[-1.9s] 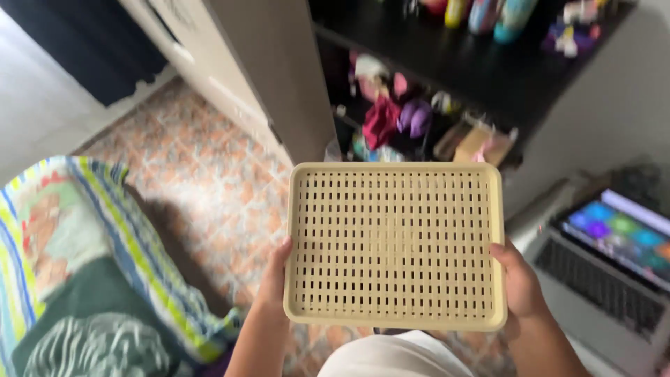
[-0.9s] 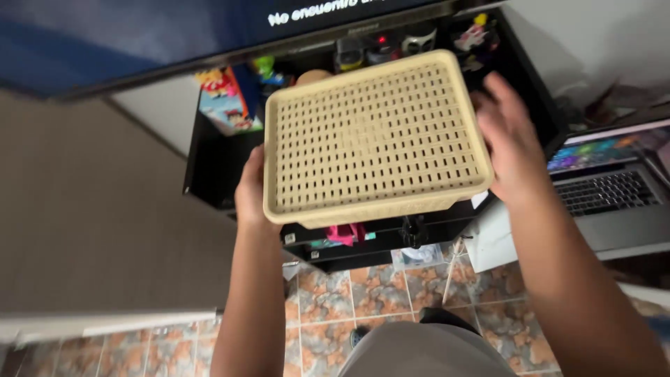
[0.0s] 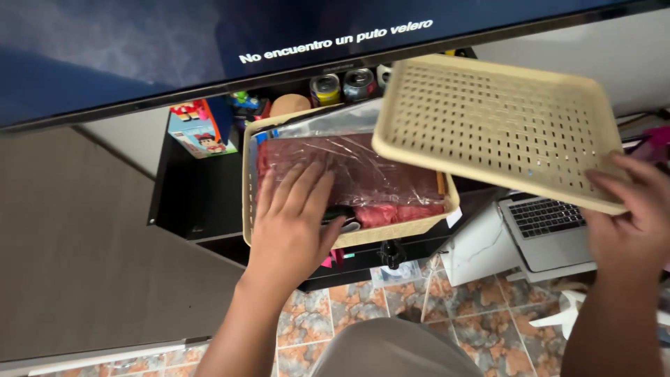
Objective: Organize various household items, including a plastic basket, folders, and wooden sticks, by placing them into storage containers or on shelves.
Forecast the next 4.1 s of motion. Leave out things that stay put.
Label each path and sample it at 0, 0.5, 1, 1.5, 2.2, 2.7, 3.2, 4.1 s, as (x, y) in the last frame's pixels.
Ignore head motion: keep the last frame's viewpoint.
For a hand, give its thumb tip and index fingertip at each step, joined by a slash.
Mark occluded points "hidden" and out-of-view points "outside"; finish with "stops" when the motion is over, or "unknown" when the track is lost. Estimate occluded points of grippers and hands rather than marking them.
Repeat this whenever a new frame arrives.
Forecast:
beige perforated basket lid: (497, 128) (543, 134) (547, 134) (513, 132) (530, 122) (513, 125) (509, 122) (490, 118)
dark red item in clear plastic bag: (351, 171) (344, 160) (341, 121) (358, 142) hidden hidden hidden hidden
blue and white pack of self-sealing bags: (330, 120) (330, 120) (330, 120) (330, 120) (337, 151) (341, 159) (343, 165) (343, 176)
left hand: (343, 218)/(330, 171) (353, 171)/(363, 145) (370, 146)/(370, 117) (351, 162)/(345, 99) (347, 173)/(354, 159) (355, 194)/(368, 180) (427, 186)/(409, 126) (418, 131)/(389, 116)
right hand: (570, 195)/(590, 177) (617, 204)/(629, 202) (550, 191)/(567, 192) (523, 189)/(535, 191) (540, 179)/(549, 175) (527, 177)/(538, 178) (523, 174)/(534, 175) (505, 167)/(518, 168)

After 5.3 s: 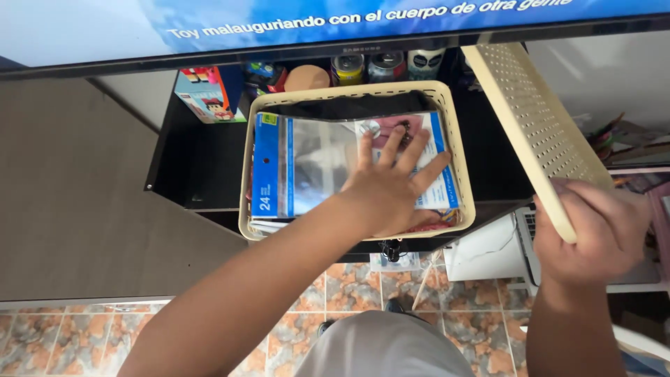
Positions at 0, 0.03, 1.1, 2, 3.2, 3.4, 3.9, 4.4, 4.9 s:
beige perforated basket lid: (536, 131) (536, 130) (351, 157) (355, 158) (365, 158) (364, 152) stops
left hand: (438, 215)/(447, 152) (440, 214)/(447, 152) (255, 217)/(243, 194) (249, 218)/(256, 180) (304, 149)/(273, 116) (298, 146)/(261, 104) (309, 144)/(263, 101) (277, 143)/(254, 115) (264, 138)/(259, 157)
right hand: (541, 189)/(558, 193) (541, 189)/(558, 193) (446, 206)/(446, 189) (478, 198)/(458, 178) (422, 131)/(441, 95) (412, 138)/(430, 96) (418, 136)/(445, 87) (415, 147)/(440, 103) (443, 124)/(451, 137)

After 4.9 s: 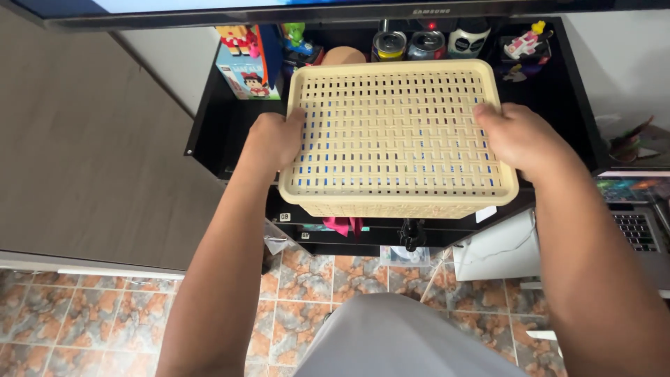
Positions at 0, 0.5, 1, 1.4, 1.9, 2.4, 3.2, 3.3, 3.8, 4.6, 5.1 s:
beige plastic basket: (396, 149) (395, 188) (439, 283) outside outside outside (408, 296) (411, 279) (407, 257) (405, 249) (407, 244)
beige perforated basket lid: (396, 131) (394, 199) (434, 353) outside outside outside (408, 295) (411, 278) (407, 256) (405, 246) (406, 239)
left hand: (301, 110)/(291, 131) (289, 183)/(296, 184) (297, 322)/(296, 296) outside outside (319, 358)/(309, 360) (389, 263)/(381, 260) (391, 251)/(386, 246) (393, 239)/(391, 231) (394, 253)/(387, 240) (393, 246)/(388, 235)
right hand: (478, 107)/(483, 122) (494, 191)/(495, 173) (549, 343)/(553, 297) outside/(617, 374) outside outside (441, 314)/(435, 313) (442, 300)/(436, 300) (427, 272)/(418, 268) (417, 250)/(406, 251) (409, 263)/(406, 264)

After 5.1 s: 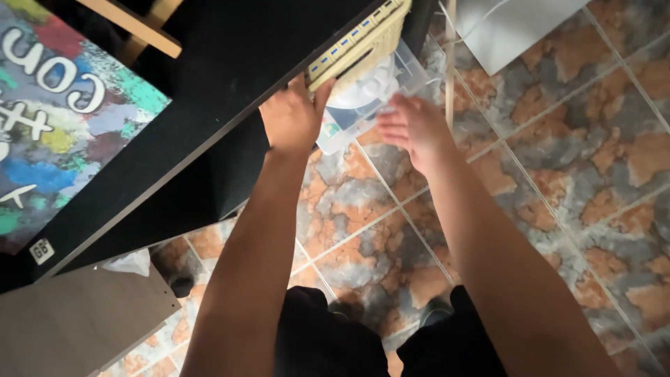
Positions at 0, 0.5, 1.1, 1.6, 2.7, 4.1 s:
beige plastic basket: (356, 50) (344, 62) (343, 62) (347, 60) (341, 57) hidden
beige perforated basket lid: (348, 38) (329, 48) (328, 50) (332, 51) (328, 48) hidden
left hand: (330, 82)/(300, 65) (332, 118)/(262, 92) (309, 96)/(287, 84) (311, 97)/(288, 71) (366, 76)/(343, 20) unknown
right hand: (394, 93)/(388, 103) (403, 101)/(400, 104) (397, 105)/(397, 92) (407, 108)/(402, 100) (426, 136)/(423, 127) unknown

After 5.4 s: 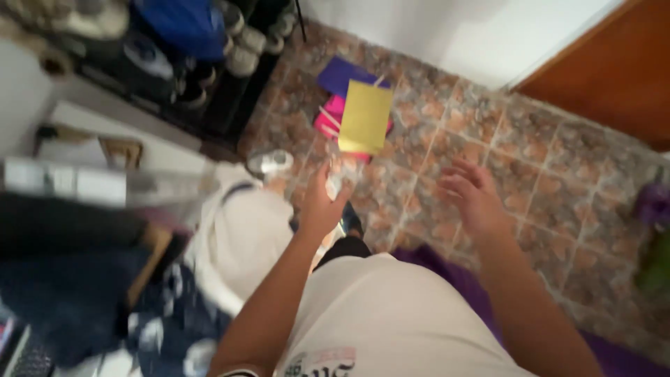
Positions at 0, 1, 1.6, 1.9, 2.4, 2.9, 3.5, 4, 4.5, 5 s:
yellow envelope: (365, 117) (365, 117) (365, 117) (365, 120) (364, 120) (352, 113) (350, 101) (356, 102) (365, 103) (342, 98)
left hand: (349, 190)/(328, 161) (372, 138)/(353, 144) (372, 146)/(364, 159) (367, 146)/(365, 155) (365, 131)/(362, 137) (348, 105)/(335, 105) (337, 115)/(336, 117) (338, 118)/(339, 117) (354, 117)/(352, 118) (327, 106)/(321, 111)
right hand: (457, 180)/(455, 163) (418, 56)/(415, 56) (376, 117)/(368, 111) (360, 115)/(346, 110) (367, 110)/(363, 109) (367, 101)/(364, 104) (364, 88)/(359, 89) (366, 77)/(363, 80) (370, 75)/(365, 79) (386, 93)/(386, 86)

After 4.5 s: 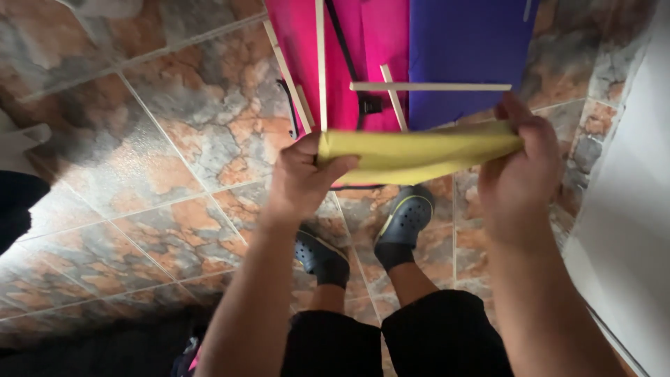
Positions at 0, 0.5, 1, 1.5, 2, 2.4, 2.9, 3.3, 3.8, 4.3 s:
yellow envelope: (417, 153) (405, 49) (264, 80) (295, 119) (345, 134) (467, 57) (519, 43) stops
wooden stick: (431, 87) (431, 87) (459, 66) (409, 86) (338, 3) (377, 70) (377, 70) (377, 70) (378, 80) (314, 59)
wooden stick: (397, 105) (397, 105) (397, 105) (397, 105) (397, 105) (397, 105) (397, 105) (397, 105) (397, 105) (317, 92)
wooden stick: (321, 65) (321, 65) (321, 65) (321, 65) (321, 65) (321, 65) (321, 65) (321, 65) (321, 65) (300, 55)
left hand: (349, 158)/(346, 149) (337, 16)/outside (130, 65)/(127, 29) (200, 87)/(201, 56) (249, 91)/(248, 60) (412, 2)/(399, 10) (466, 39)/(418, 19) (465, 76)/(443, 56) (320, 115)/(279, 101) (319, 119)/(298, 98)
right hand: (531, 126)/(508, 110) (486, 126)/(508, 110) (414, 106)/(418, 100) (374, 129)/(389, 109) (360, 121)/(354, 118) (540, 120)/(537, 109) (439, 122)/(460, 83) (433, 126)/(444, 97) (372, 128)/(401, 97) (330, 127)/(342, 114)

